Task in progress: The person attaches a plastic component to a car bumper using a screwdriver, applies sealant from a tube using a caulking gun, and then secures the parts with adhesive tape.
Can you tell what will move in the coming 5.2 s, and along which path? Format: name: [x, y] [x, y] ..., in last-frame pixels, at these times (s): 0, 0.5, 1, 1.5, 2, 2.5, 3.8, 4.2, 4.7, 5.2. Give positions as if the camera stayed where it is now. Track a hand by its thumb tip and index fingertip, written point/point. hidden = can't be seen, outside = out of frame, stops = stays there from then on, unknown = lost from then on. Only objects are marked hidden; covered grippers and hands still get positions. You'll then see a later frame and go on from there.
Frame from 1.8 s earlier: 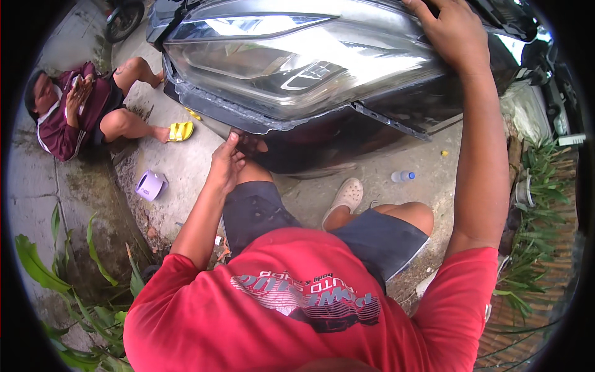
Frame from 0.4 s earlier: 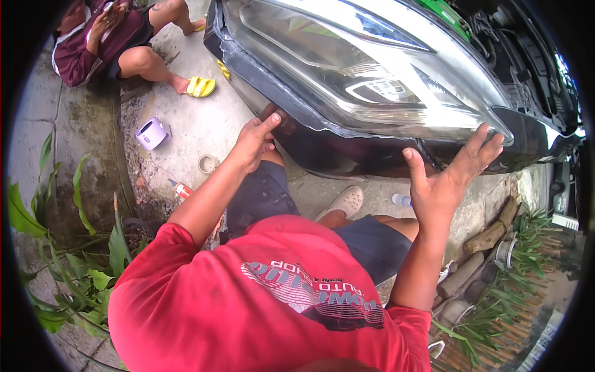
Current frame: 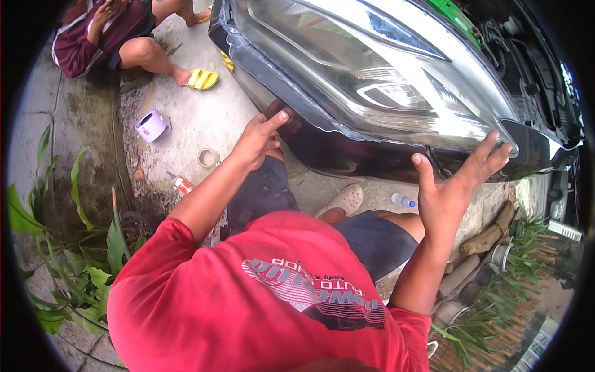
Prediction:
black car front bumper: [337, 153] [340, 157] [335, 155] [332, 143] [321, 133] [320, 133] [345, 145] [358, 146] [377, 148] [357, 151]
left hand: [282, 113]/[287, 119] [285, 113]/[288, 118] [283, 112]/[283, 120] [270, 103]/[278, 109] [270, 103]/[277, 107] [272, 103]/[278, 111] [246, 93]/[271, 120] [256, 92]/[267, 106] [389, 162]/[395, 66] [396, 150]/[418, 55]
right hand: [416, 153]/[496, 130] [417, 155]/[497, 128] [412, 155]/[494, 132] [417, 161]/[489, 162] unknown

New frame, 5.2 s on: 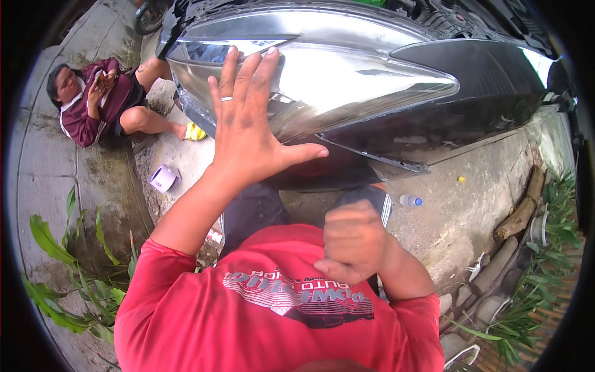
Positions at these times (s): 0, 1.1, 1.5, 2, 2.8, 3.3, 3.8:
black car front bumper: [321, 170] [321, 170] [321, 170] [321, 170] [321, 170] [321, 170] [336, 169]
left hand: [319, 150]/[277, 52] [271, 157]/[244, 64] [281, 155]/[242, 72] [281, 156]/[236, 69] [306, 141]/[260, 41] [315, 139]/[283, 46] unknown
right hand: [316, 250]/[344, 245] [300, 205]/[325, 204] [261, 264]/[284, 253] [293, 205]/[318, 201] [337, 202]/[361, 204] [387, 184]/[401, 195] [413, 168]/[415, 154]

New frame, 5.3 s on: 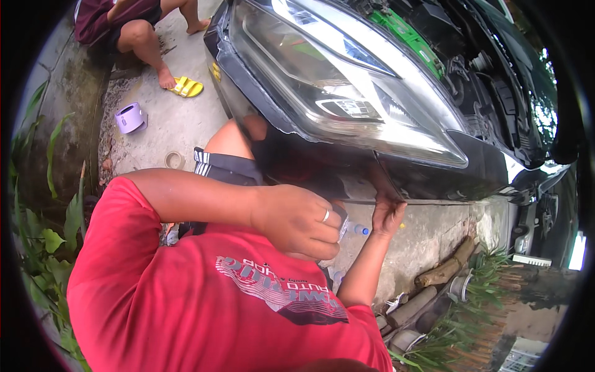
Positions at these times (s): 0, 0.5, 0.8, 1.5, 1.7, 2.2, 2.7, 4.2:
black car front bumper: [307, 161] [331, 161] [303, 154] [309, 162] [305, 155] [316, 130] [313, 132] [314, 183]
left hand: [320, 253]/[324, 246] [311, 219]/[305, 207] [326, 230]/[323, 221] [368, 147]/[406, 86] [365, 139]/[405, 85] [377, 228]/[374, 220] [375, 224]/[372, 217] [360, 155]/[378, 94]
right hand: [407, 205]/[396, 182] [408, 207]/[398, 193] [408, 206]/[396, 186] [397, 200]/[394, 195] [397, 194]/[392, 185] [397, 191]/[391, 186] [398, 194]/[391, 185] [397, 183]/[457, 203]

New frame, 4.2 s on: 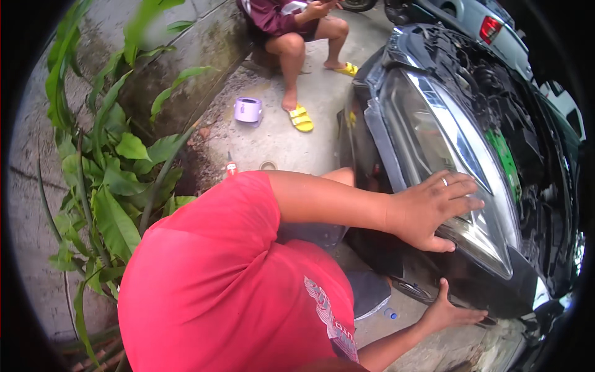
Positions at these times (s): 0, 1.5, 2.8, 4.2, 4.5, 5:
roll of clear adhesive tape: [269, 166] [262, 172] [388, 279] [449, 302] [441, 303] [436, 303]
black car front bumper: [386, 251] [397, 219] stops
left hand: [442, 240]/[473, 198] [263, 176]/[263, 171] [369, 275]/[386, 281] [443, 243]/[475, 198] [432, 280]/[443, 268] [422, 272]/[420, 272]
right hand: [449, 277]/[488, 308] [451, 283]/[499, 260] [429, 289]/[455, 275] [467, 299]/[475, 297] [456, 300]/[468, 298] [454, 296]/[461, 293]

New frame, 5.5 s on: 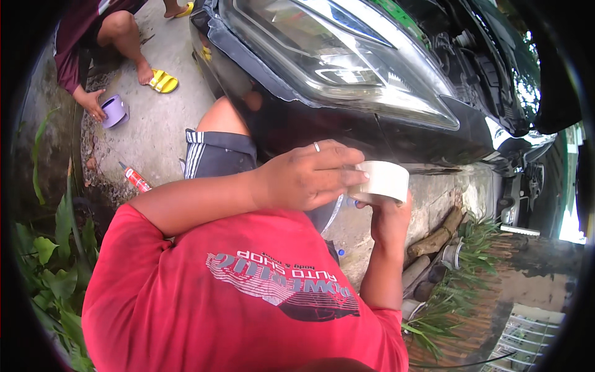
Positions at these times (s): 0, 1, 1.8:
roll of clear adhesive tape: [380, 183] [360, 194] [371, 178]
left hand: [342, 183]/[364, 171] [332, 185]/[328, 181] [315, 161]/[312, 167]
right hand: [376, 181]/[381, 169] [362, 223]/[381, 186] [373, 198]/[380, 184]

